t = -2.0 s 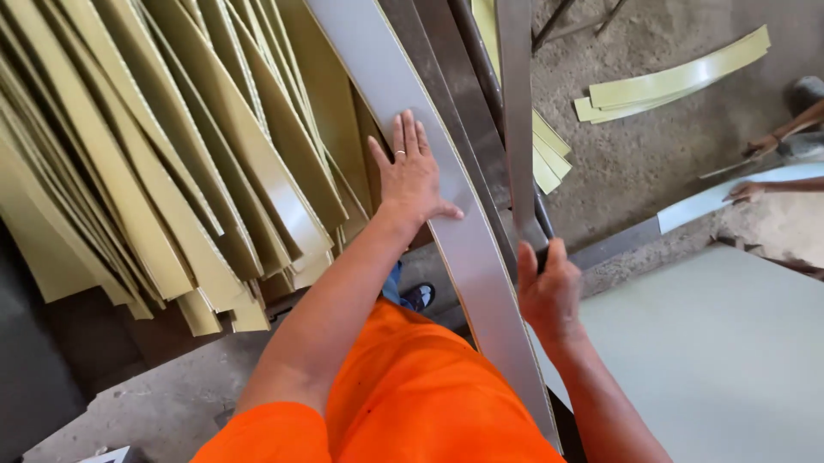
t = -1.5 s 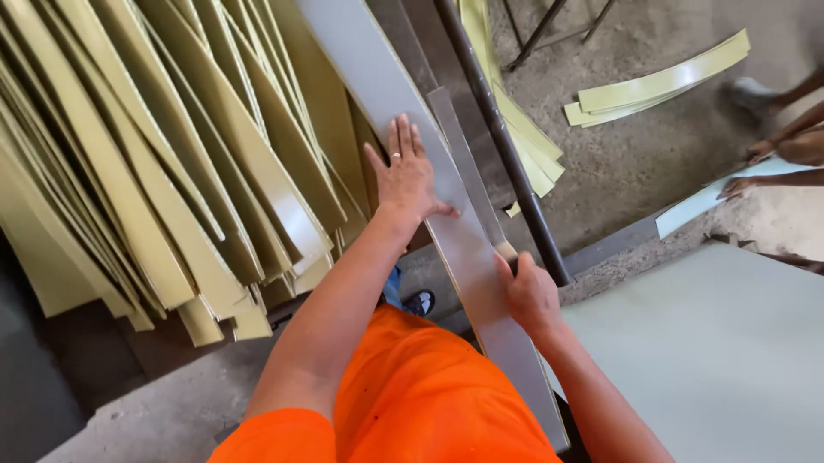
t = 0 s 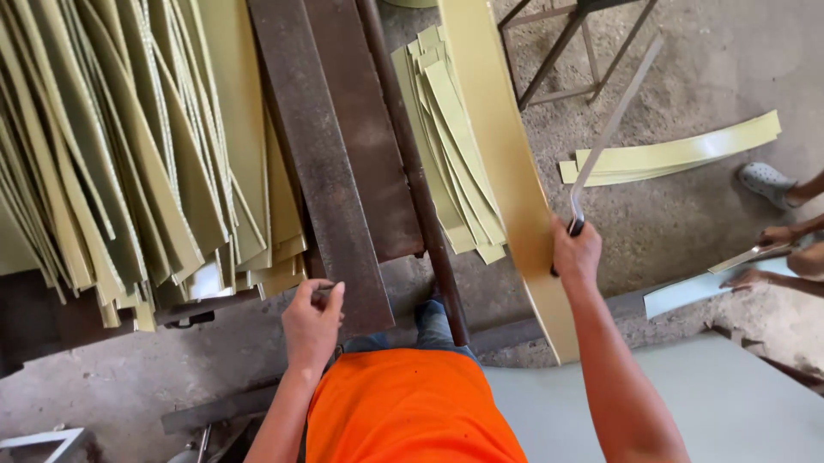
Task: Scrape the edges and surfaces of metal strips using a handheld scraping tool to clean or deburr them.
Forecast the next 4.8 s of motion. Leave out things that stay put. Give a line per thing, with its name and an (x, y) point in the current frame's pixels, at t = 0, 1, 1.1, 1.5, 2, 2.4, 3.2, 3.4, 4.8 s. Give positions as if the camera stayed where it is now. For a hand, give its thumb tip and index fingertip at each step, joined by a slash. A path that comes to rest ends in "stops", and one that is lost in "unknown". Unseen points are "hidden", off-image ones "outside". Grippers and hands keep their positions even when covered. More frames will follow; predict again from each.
long flat metal scraping tool with black handle: (603, 144) (575, 197) (550, 184) (489, 211) (434, 222) (429, 218) (458, 250) (464, 253) (463, 283)
curved grey and yellow metal strip: hidden (33, 137) (33, 137) (38, 87) (31, 97) outside (189, 159) (212, 158) (308, 85)
left hand: (342, 286)/(333, 288) (96, 203)/(92, 215) (93, 199)/(99, 213) (97, 190)/(73, 207) (63, 187)/(53, 199) outside (284, 270)/(306, 287) (295, 257)/(319, 272) (379, 195)/(324, 167)
right hand: (555, 218)/(564, 237) (547, 277)/(552, 285) (530, 275)/(537, 286) (480, 296)/(495, 304) (430, 307)/(452, 309) (437, 302)/(454, 299) (466, 331)/(477, 332) (470, 332)/(480, 335) (470, 360)/(479, 368)

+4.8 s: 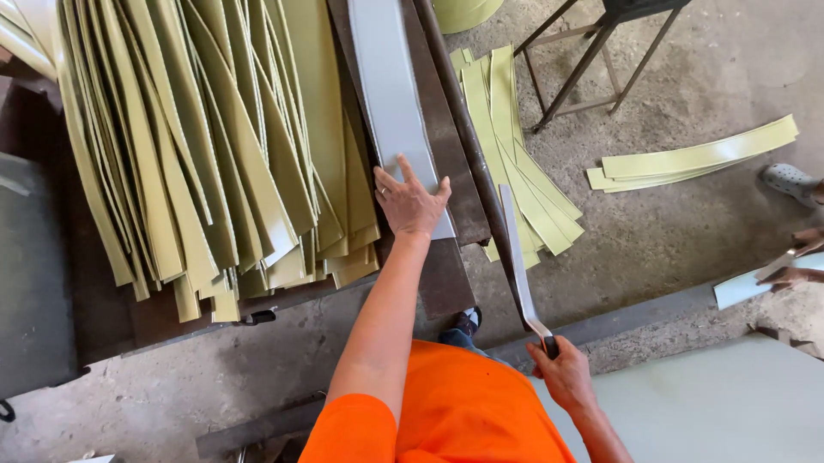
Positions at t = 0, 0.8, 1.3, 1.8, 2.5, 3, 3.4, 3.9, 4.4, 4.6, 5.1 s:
long flat metal scraping tool with black handle: (519, 270) (512, 312) (530, 318) (499, 326) (551, 279) (485, 300) (503, 297) (519, 273) (483, 253) (523, 257) (537, 268)
curved grey and yellow metal strip: (388, 77) (394, 112) (404, 113) (399, 108) (402, 96) (395, 82) (390, 86) (394, 81) (390, 75) (391, 80) (372, 78)
left hand: (444, 181)/(393, 155) (424, 174)/(416, 146) (428, 174)/(420, 143) (428, 174)/(421, 142) (437, 180)/(434, 149) (432, 181)/(432, 149) (430, 179)/(431, 149) (431, 178)/(426, 148) (431, 179)/(425, 148) (427, 172)/(418, 144) (429, 195)/(422, 166)
right hand: (531, 346)/(540, 355) (528, 343)/(533, 370) (539, 345)/(540, 374) (518, 323)/(521, 353) (560, 319)/(543, 320) (506, 352)/(500, 351) (519, 324)/(509, 331) (528, 276)/(510, 286) (506, 285)/(494, 303) (530, 298)/(533, 302) (539, 340)/(543, 337)

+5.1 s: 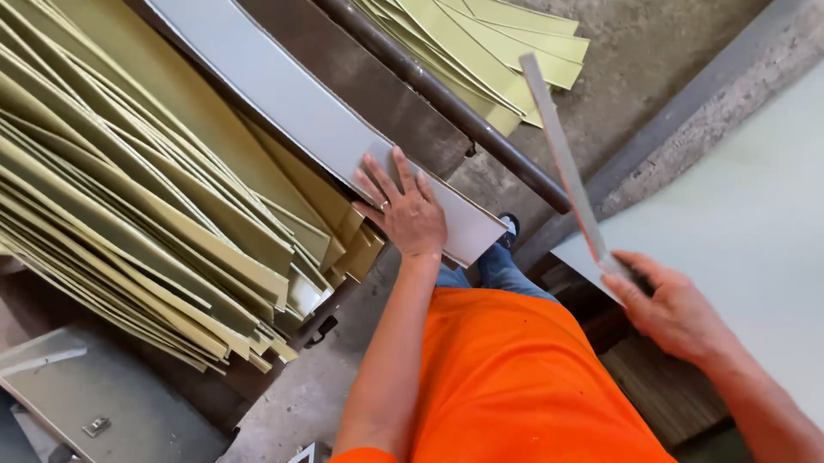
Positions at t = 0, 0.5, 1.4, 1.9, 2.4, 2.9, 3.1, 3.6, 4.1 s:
long flat metal scraping tool with black handle: (575, 193) (572, 238) (559, 163) (489, 215) (560, 124) (456, 185) (519, 164) (584, 168) (623, 154)
curved grey and yellow metal strip: (283, 96) (317, 116) (321, 105) (326, 103) (329, 103) (327, 97) (322, 99) (347, 137) (351, 138)
left hand: (421, 173)/(397, 146) (422, 180)/(400, 152) (381, 144)/(355, 119) (390, 138)/(362, 108) (393, 140)/(366, 110) (394, 136)/(366, 107) (385, 130)/(356, 105) (411, 163)/(382, 136) (413, 167)/(382, 143)
right hand: (609, 278)/(611, 263) (589, 263)/(587, 278) (575, 219)/(581, 244) (535, 238)/(549, 259) (558, 160)/(561, 193) (498, 204)/(515, 232) (544, 214)/(557, 241) (608, 222)/(604, 248) (584, 229)/(590, 252)

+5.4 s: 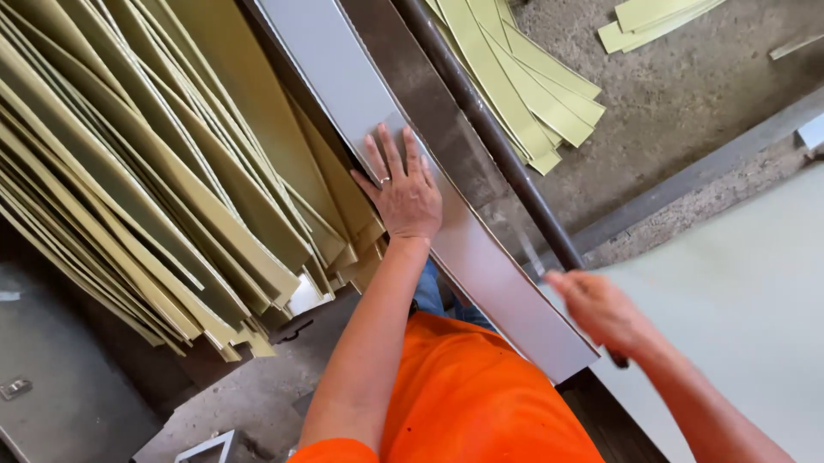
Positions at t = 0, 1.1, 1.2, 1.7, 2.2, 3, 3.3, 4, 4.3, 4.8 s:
long flat metal scraping tool with black handle: (525, 242) (579, 263) (581, 251) (582, 257) (547, 248) (588, 226) (592, 173) (528, 227) (542, 203) (578, 251)
curved grey and yellow metal strip: (399, 161) (426, 184) (433, 191) (430, 210) (434, 219) (439, 220) (440, 221) (447, 224) (457, 237) (487, 267)
left hand: (426, 164)/(408, 128) (409, 130)/(391, 96) (429, 159)/(413, 126) (428, 179)/(410, 146) (430, 178)/(414, 144) (406, 143)/(385, 109) (409, 145)/(387, 110) (412, 148)/(389, 114) (413, 148)/(392, 117) (411, 131)/(391, 96)
right hand: (555, 277)/(560, 303) (595, 303)/(602, 341) (598, 298)/(608, 334) (582, 261)/(586, 294) (543, 281)/(553, 290) (578, 258)/(576, 298) (597, 236)/(587, 272) (533, 249)/(534, 261) (516, 271)/(548, 279) (563, 310)/(590, 320)

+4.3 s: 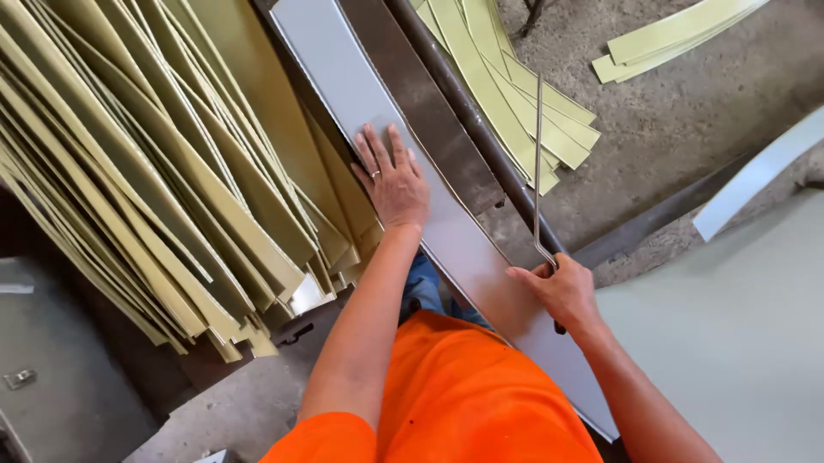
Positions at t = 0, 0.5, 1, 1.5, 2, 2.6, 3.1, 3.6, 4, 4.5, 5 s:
long flat metal scraping tool with black handle: (537, 206) (575, 256) (509, 255) (592, 197) (501, 230) (532, 208) (529, 238) (538, 200) (526, 217) (561, 186) (502, 171)
curved grey and yellow metal strip: (453, 238) (483, 268) (473, 260) (475, 256) (476, 264) (473, 254) (497, 278) (493, 277) (487, 270) (490, 267) (479, 261)
left hand: (412, 152)/(393, 122) (411, 135)/(392, 103) (407, 139)/(391, 107) (413, 142)/(398, 109) (412, 144)/(397, 112) (411, 145)/(395, 114) (393, 131)/(372, 103) (389, 114)/(371, 83) stops
right hand: (512, 272)/(543, 280) (560, 314)/(588, 325) (538, 291)/(558, 320) (602, 249)/(600, 285) (531, 268)/(553, 295) (508, 272)/(541, 281) (533, 299)/(557, 302) (559, 265)/(584, 285) (557, 246)/(577, 274) (561, 210)/(571, 230) (523, 203)/(539, 231)

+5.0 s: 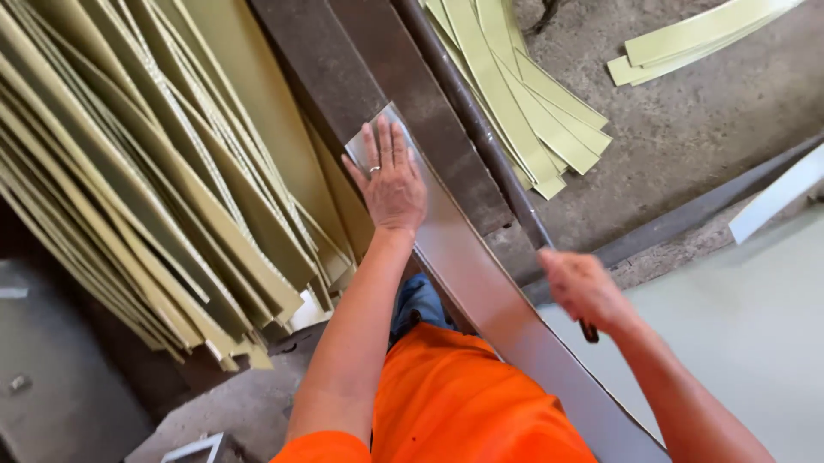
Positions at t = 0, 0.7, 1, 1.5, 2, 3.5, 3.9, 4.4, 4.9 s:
long flat metal scraping tool with black handle: (528, 219) (486, 228) (483, 221) (545, 135) (476, 195) (426, 139) (462, 279) (492, 268) (533, 272)
curved grey and yellow metal strip: (500, 306) (497, 301) (493, 298) (495, 296) (494, 293) (392, 168) (368, 167) (384, 188) (384, 180)
left hand: (416, 149)/(399, 116) (414, 149)/(397, 114) (415, 149)/(397, 114) (414, 148)/(398, 114) (414, 148)/(399, 113) (415, 218)/(418, 209) (414, 243)/(411, 246) (421, 240)/(412, 248) (423, 239)/(407, 243)
right hand: (548, 253)/(564, 284) (513, 256)/(534, 285) (506, 260)/(528, 289) (557, 194)/(559, 235) (502, 236)/(529, 266) (451, 235)/(469, 232) (490, 350)/(503, 341) (523, 352)/(542, 363) (555, 372)/(560, 384)

